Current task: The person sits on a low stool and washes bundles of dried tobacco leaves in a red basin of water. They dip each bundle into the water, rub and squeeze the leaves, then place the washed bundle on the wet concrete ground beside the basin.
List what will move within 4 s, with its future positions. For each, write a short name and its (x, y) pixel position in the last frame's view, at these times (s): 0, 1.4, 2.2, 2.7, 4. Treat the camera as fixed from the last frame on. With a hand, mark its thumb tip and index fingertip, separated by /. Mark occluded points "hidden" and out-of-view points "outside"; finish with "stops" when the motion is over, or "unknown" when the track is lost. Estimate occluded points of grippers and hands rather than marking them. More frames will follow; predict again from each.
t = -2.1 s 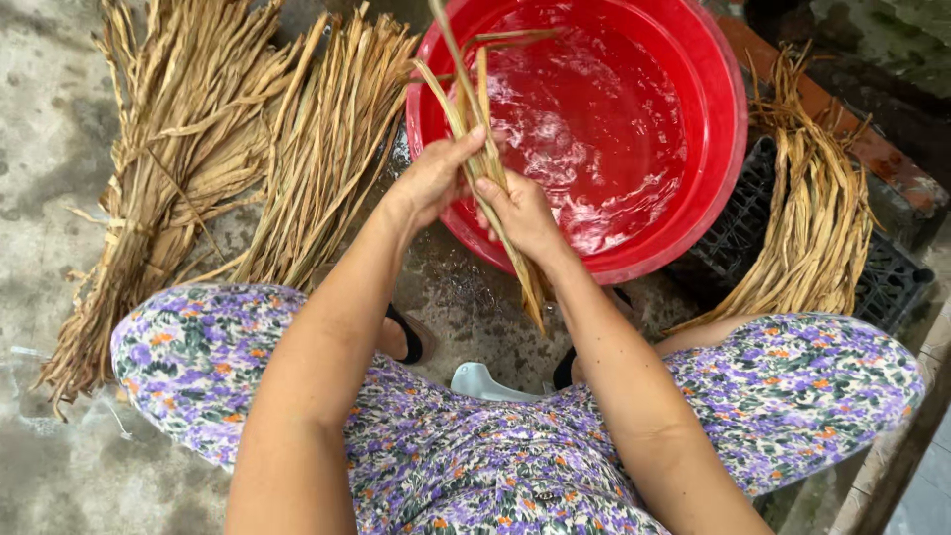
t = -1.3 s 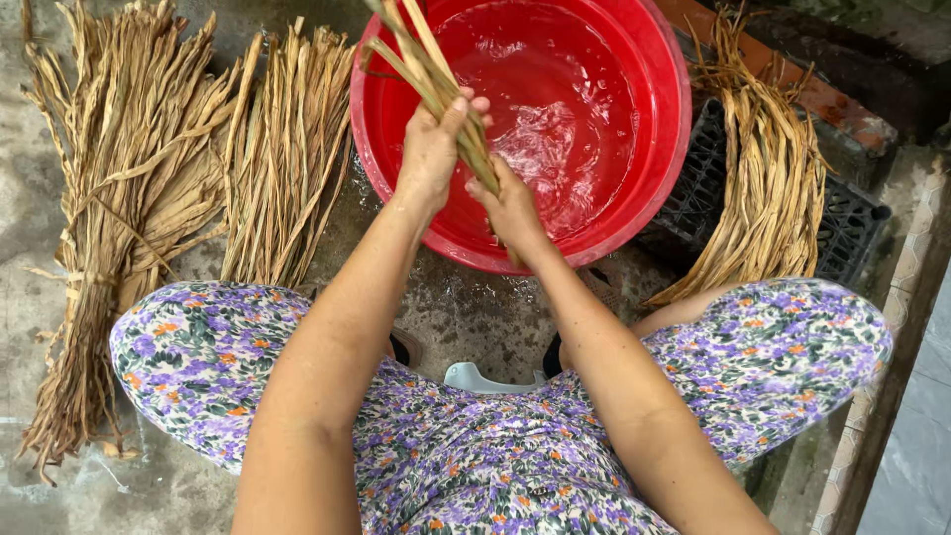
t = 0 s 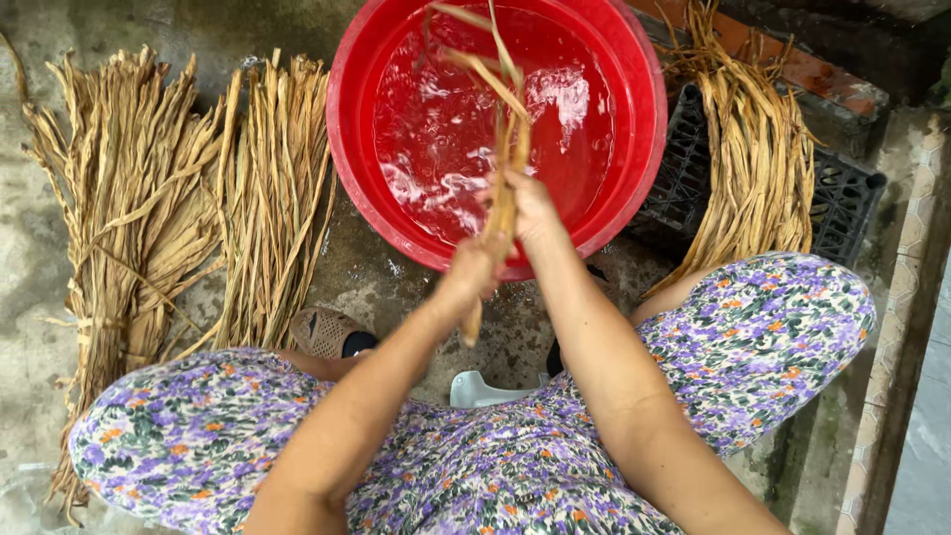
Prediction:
bundle of dried leaves: (508, 156) (457, 103) (448, 154) (449, 148) (472, 135)
left hand: (497, 232)/(509, 251) (453, 181)/(471, 178) (475, 233)/(471, 227) (469, 218)/(467, 225) (504, 245)/(498, 263)
right hand: (503, 162)/(491, 161) (632, 68)/(588, 79) (493, 229)/(489, 229) (498, 227)/(495, 235) (472, 188)/(470, 192)

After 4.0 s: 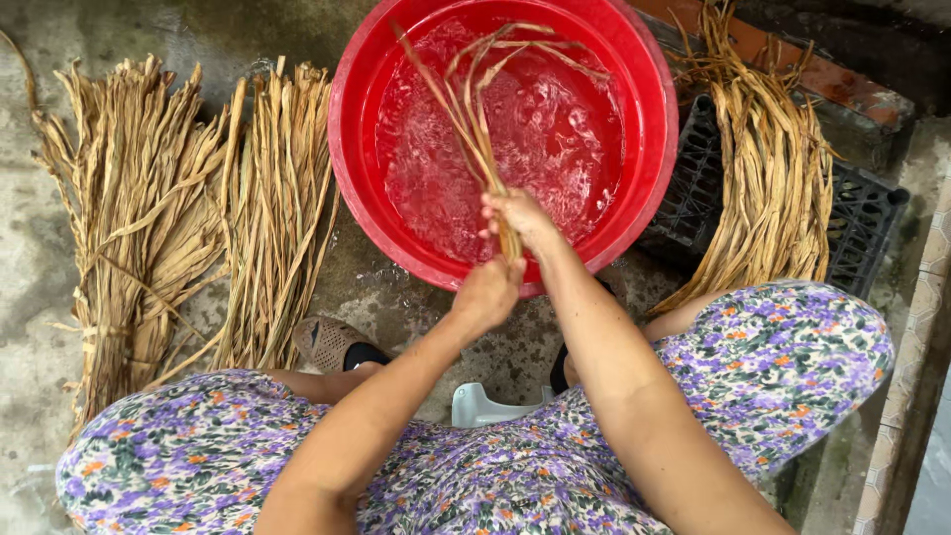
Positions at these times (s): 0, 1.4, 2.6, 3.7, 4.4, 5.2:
bundle of dried leaves: (478, 141) (437, 143) (443, 158) (441, 164) (479, 145) (522, 122)
left hand: (509, 254)/(503, 271) (395, 235)/(409, 240) (425, 242)/(427, 235) (428, 250)/(436, 247) (444, 226)/(449, 209) (488, 184)/(491, 198)
right hand: (477, 195)/(476, 198) (495, 140)/(463, 160) (445, 190)/(444, 199) (438, 209)/(434, 199) (500, 228)/(499, 213) (528, 162)/(518, 171)

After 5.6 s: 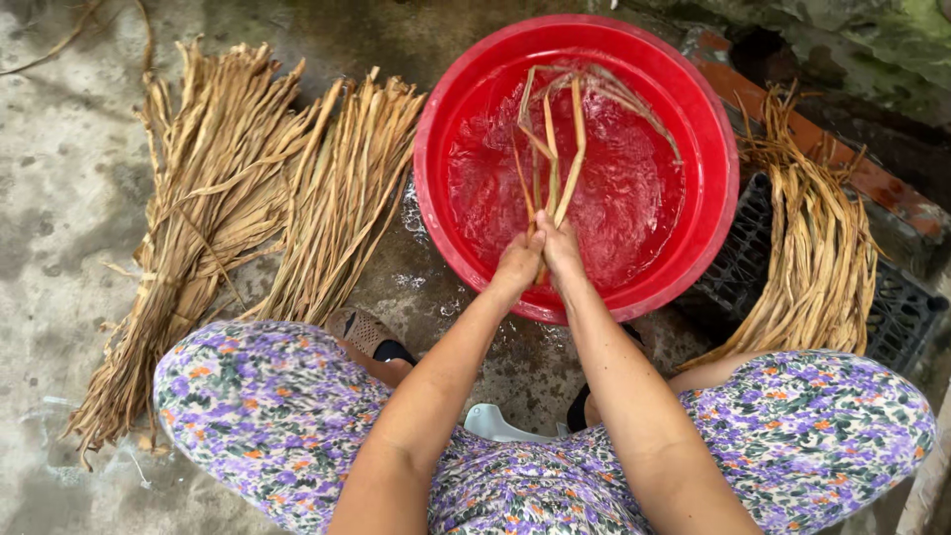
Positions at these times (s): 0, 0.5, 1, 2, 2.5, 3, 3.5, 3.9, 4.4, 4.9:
bundle of dried leaves: (556, 156) (543, 234) (534, 171) (487, 143) (496, 127) (518, 128) (549, 146) (586, 164) (950, 272) outside
single dried leaf strand: hidden hidden hidden (570, 209) (630, 148) (938, 386) hidden hidden hidden hidden
left hand: (541, 230)/(537, 242) (468, 268)/(474, 260) (472, 229)/(485, 237) (453, 239)/(456, 232) (450, 213)/(463, 230) (470, 204)/(486, 226) (508, 212)/(526, 218) (560, 226)/(569, 229) (542, 223)/(553, 227) (506, 235)/(515, 235)
right hand: (541, 208)/(537, 217) (629, 164)/(619, 179) (518, 214)/(498, 228) (561, 227)/(558, 229) (628, 172)/(622, 188) outside/(943, 270) (778, 335)/(818, 316) (525, 190)/(552, 222) outside outside

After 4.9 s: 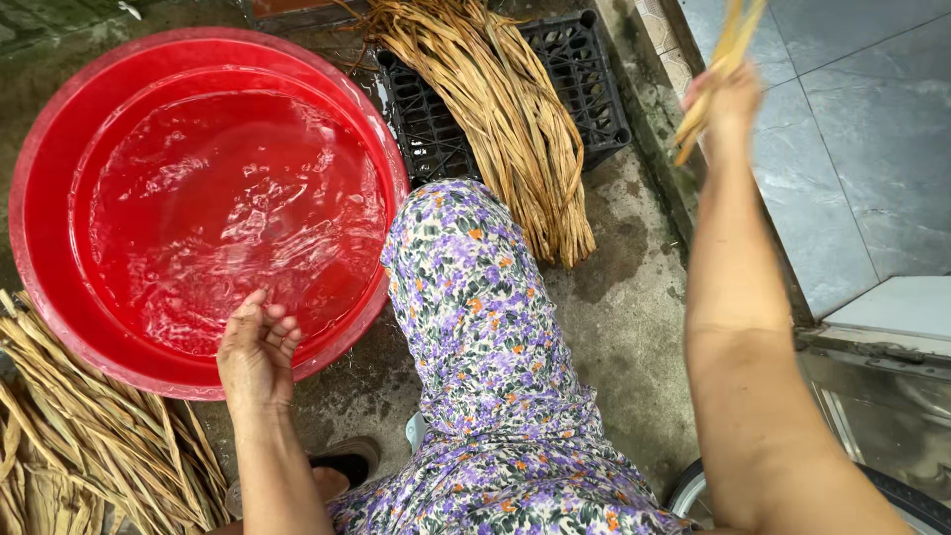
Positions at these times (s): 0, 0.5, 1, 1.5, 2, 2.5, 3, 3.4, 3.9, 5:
bundle of dried leaves: (728, 52) (649, 98) hidden hidden hidden hidden hidden (630, 99) stops
bundle of dried leaves: hidden hidden hidden hidden (233, 414) (36, 503) outside outside hidden (279, 231)
left hand: (253, 307)/(264, 295) (185, 331)/(194, 319) (33, 443)/(28, 443) (244, 422)/(207, 456) (244, 432)/(229, 445) (60, 510)/(35, 509) outside outside unknown
right hand: (716, 70)/(715, 57) (626, 109)/(624, 109) unknown

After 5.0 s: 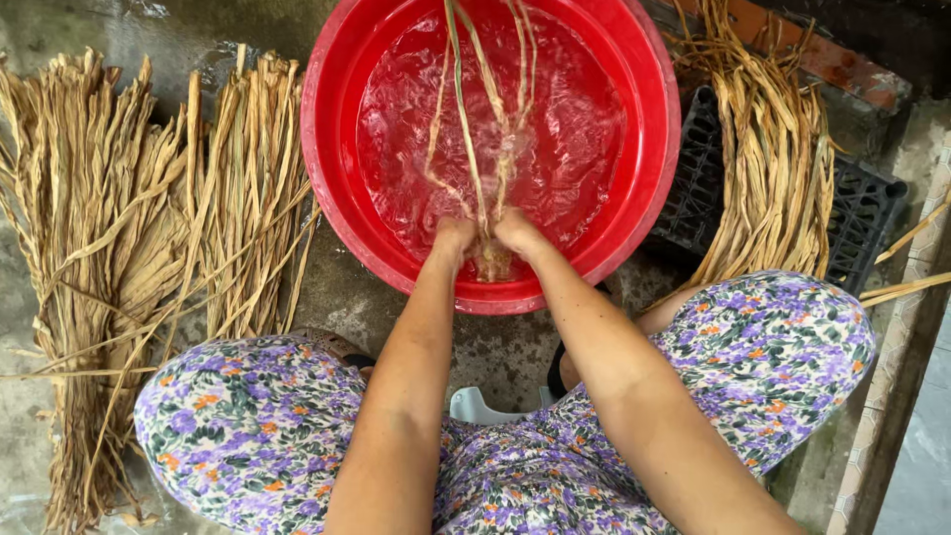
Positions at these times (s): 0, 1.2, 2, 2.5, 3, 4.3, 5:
bundle of dried leaves: (475, 156) (477, 122) (435, 133) (519, 155) (433, 163) (521, 224) (506, 137)
left hand: (471, 220)/(472, 215) (480, 181)/(505, 178) (448, 167)/(471, 157) (530, 236)/(518, 224) (433, 162)/(469, 159) (513, 265)/(503, 265) (504, 200)/(510, 220)
right hand: (489, 217)/(489, 199) (499, 171)/(501, 150) (457, 199)/(460, 165) (498, 167)/(494, 171) (469, 152)/(463, 140) (570, 104)/(549, 114) (490, 95)/(474, 86)

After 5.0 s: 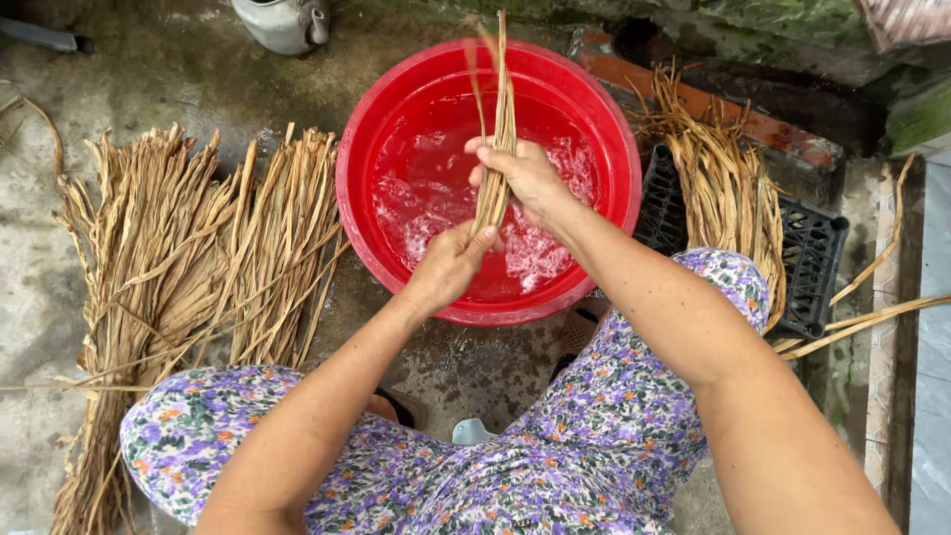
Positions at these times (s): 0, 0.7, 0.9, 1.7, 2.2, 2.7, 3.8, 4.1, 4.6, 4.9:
bundle of dried leaves: (495, 178) (463, 180) (444, 180) (431, 175) (439, 191) (456, 189) (466, 204) (459, 213) (455, 214) (456, 227)
left hand: (494, 223)/(500, 244) (447, 227)/(455, 210) (453, 218)/(450, 197) (442, 192)/(447, 192) (444, 200)/(459, 196) (465, 197)/(472, 177) (479, 211)/(477, 214) (471, 230)/(472, 232) (473, 223)/(474, 229) (473, 243)/(472, 247)
right hand: (482, 148)/(471, 143) (639, 19)/(608, 25) (539, 102)/(527, 93) (501, 132)/(487, 120) (531, 101)/(520, 92) (497, 131)/(494, 146) (513, 124)/(512, 129) (618, 54)/(603, 70) (515, 128)/(511, 136) (611, 68)/(599, 79)

